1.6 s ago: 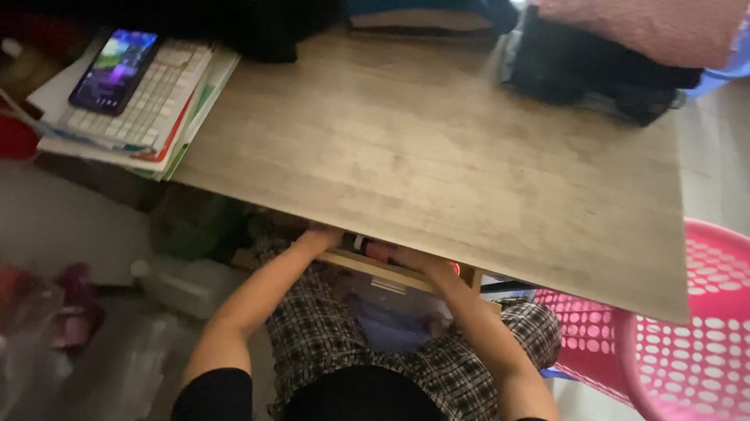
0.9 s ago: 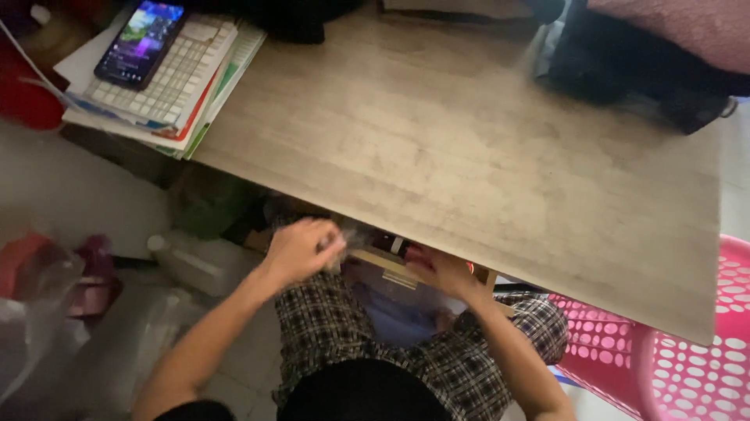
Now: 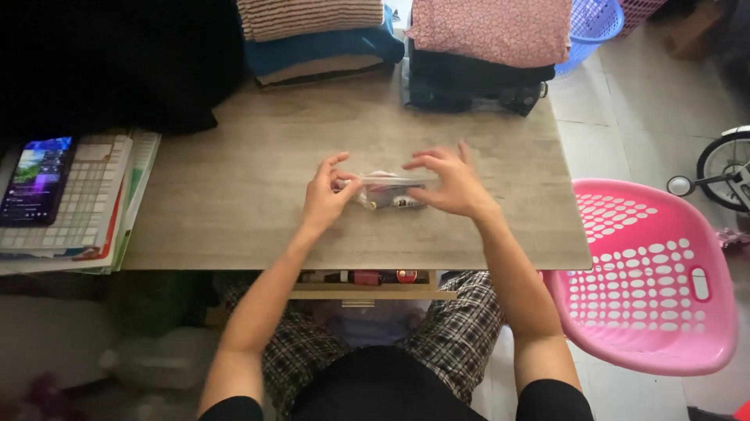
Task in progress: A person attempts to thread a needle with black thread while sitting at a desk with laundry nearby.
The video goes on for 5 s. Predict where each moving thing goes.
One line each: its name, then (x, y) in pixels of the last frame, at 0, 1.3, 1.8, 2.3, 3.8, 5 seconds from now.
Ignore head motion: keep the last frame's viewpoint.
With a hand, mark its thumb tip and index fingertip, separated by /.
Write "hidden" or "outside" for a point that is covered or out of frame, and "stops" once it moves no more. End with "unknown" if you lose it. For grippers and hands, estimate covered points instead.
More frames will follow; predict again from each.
clear plastic zip bag of sewing supplies: (387, 192) (367, 187) (367, 186) (375, 184) (373, 191) (352, 191)
left hand: (360, 185)/(344, 157) (359, 199)/(360, 182) (358, 197)/(362, 197) (357, 178)/(352, 176) (353, 185)/(350, 178) (301, 179)/(305, 174)
right hand: (407, 194)/(406, 172) (380, 180)/(379, 168) (384, 181)/(377, 171) (393, 178)/(397, 163) (397, 185)/(396, 179) (421, 186)/(426, 177)

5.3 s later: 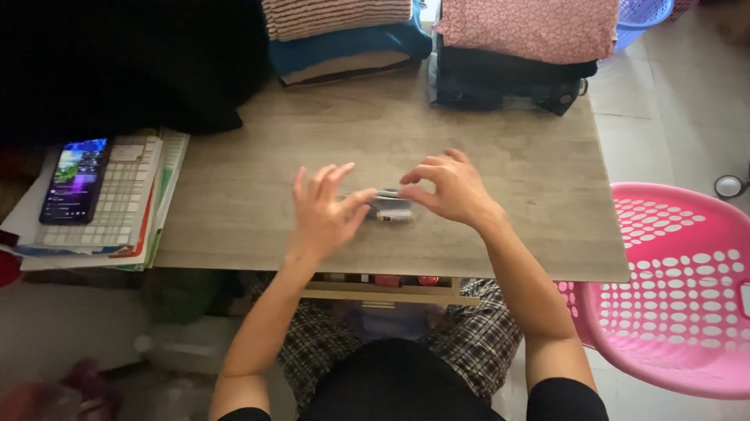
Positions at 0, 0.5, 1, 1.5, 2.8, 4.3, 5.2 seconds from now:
clear plastic zip bag of sewing supplies: (388, 206) (382, 205) (373, 213) (365, 215) (384, 227) (384, 227) (344, 213)
black thread spool: (382, 201) (382, 201) (382, 201) (370, 209) (416, 181) (341, 223) hidden
length of black thread: hidden hidden hidden hidden hidden (526, 152) (468, 212)
left hand: (369, 203)/(372, 193) (380, 218)/(374, 206) (388, 250)/(377, 242) (365, 226)/(364, 223) (415, 191)/(410, 176) (347, 225)/(337, 213) (316, 198)/(309, 191)
right hand: (403, 192)/(408, 185) (396, 190)/(408, 190) (397, 206)/(397, 193) (392, 200)/(390, 191) (440, 171)/(442, 172) (604, 101)/(598, 108) (479, 145)/(478, 147)

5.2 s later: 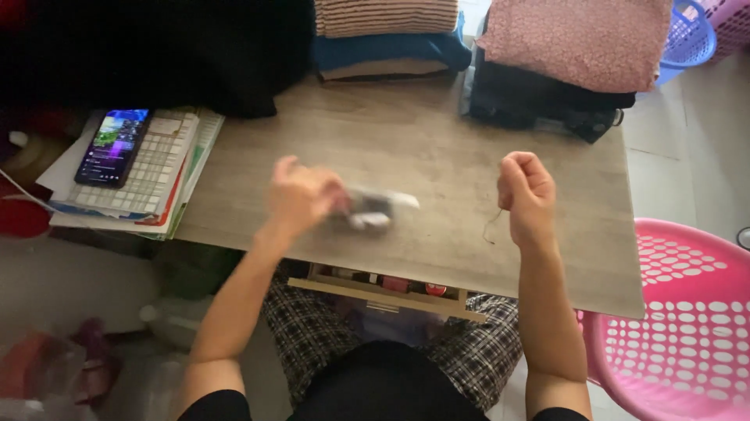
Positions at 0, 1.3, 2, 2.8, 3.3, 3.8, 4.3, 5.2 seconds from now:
clear plastic zip bag of sewing supplies: (369, 209) (247, 133) stops
length of black thread: (491, 225) (608, 213) (564, 207) (514, 176) (498, 173) (491, 179) (497, 180) (470, 113)
left hand: (341, 192)/(335, 184) (663, 163)/(663, 153) (619, 164)/(620, 156) (550, 135)/(545, 133) (529, 123)/(530, 121) (514, 124)/(514, 123) (507, 125)/(508, 120) (402, 68)/(399, 81)
right hand: (511, 159)/(509, 161) (635, 177)/(629, 170) (604, 180)/(591, 176) (509, 179)/(561, 140) (518, 163)/(540, 148) (513, 160)/(533, 155) (520, 155)/(520, 158) (553, 155)/(546, 154)

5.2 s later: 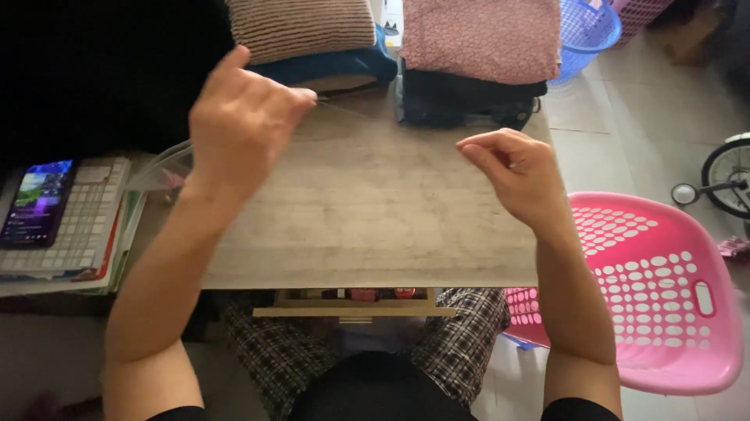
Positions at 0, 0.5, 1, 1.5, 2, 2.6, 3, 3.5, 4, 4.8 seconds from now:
length of black thread: (381, 120) (420, 155) (395, 196) (328, 187) (328, 190) (370, 214) (356, 207) (377, 170) (408, 215) (391, 233)
left hand: (307, 87)/(307, 99) (320, 124)/(313, 122) (393, 171)/(386, 173) (332, 161)/(327, 170) (341, 161)/(338, 169) (366, 195)/(361, 193) (356, 174)/(349, 172) (352, 141)/(349, 136) (289, 60)/(279, 80) (409, 204)/(410, 203)
right hand: (465, 148)/(460, 148) (447, 144)/(452, 150) (399, 165)/(397, 165) (452, 391)/(435, 396) (363, 184)/(369, 160) (380, 170)/(372, 165) (398, 165)/(393, 161) (406, 165)/(396, 168) (445, 191)/(475, 160) (392, 210)/(400, 184)

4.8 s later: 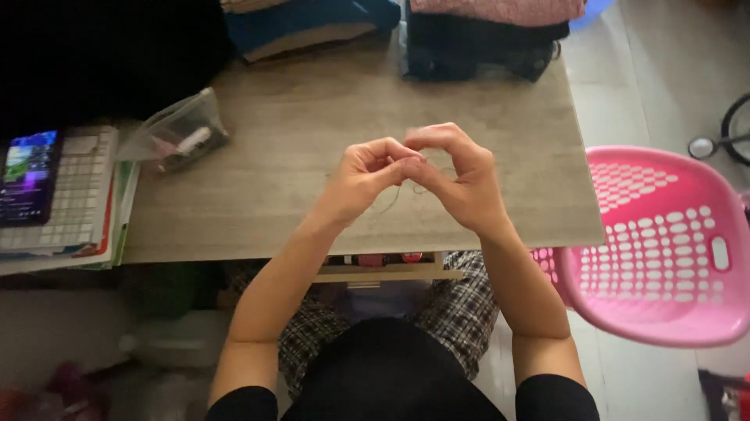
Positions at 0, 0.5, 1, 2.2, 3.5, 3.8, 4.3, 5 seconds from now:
clear plastic zip bag of sewing supplies: (179, 133) (179, 133) (179, 133) (202, 155) (214, 163) (211, 163) (208, 172) (215, 169)
length of black thread: (398, 194) (429, 182) (409, 183) stops
left hand: (421, 160)/(422, 160) (415, 184)/(417, 178) (341, 288)/(347, 286) (205, 177)/(187, 143) (194, 165)/(206, 167) (195, 158)/(204, 162) (196, 179)/(195, 185) (205, 176)/(202, 178)
right hand: (403, 168)/(411, 138) (430, 157)/(427, 161) (446, 208)/(442, 207) (484, 193)/(498, 176) (503, 192)/(504, 179) stops

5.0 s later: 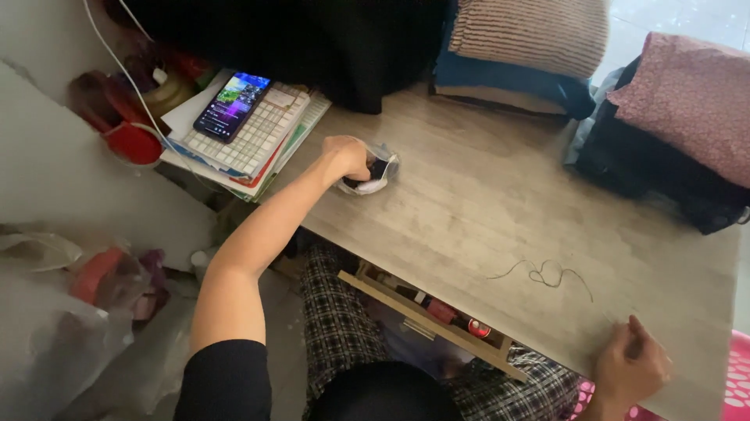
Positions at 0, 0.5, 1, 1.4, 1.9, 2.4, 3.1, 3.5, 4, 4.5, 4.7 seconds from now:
clear plastic zip bag of sewing supplies: (369, 170) (375, 172) (371, 172) (358, 166) (354, 175) (390, 197) (407, 204) (412, 203) (403, 201) (401, 208) (403, 211)
left hand: (361, 172)/(355, 171) (374, 178)/(361, 172) (357, 169)/(355, 167) (349, 166)/(349, 165) (353, 194)/(358, 190) (379, 225)/(392, 219) (370, 219)/(380, 198) (369, 240)/(383, 209) (363, 235)/(374, 202) (368, 243)/(368, 209) (370, 246)/(372, 211)
right hand: (627, 328)/(633, 319) (544, 235)/(546, 223) (403, 191)/(399, 185) (375, 170)/(372, 165) (387, 173)/(389, 166) (433, 196)/(419, 195) (383, 229)/(391, 207) (392, 223)/(399, 205) (386, 210)/(389, 216) (386, 212)/(386, 220) (389, 214)/(390, 224)

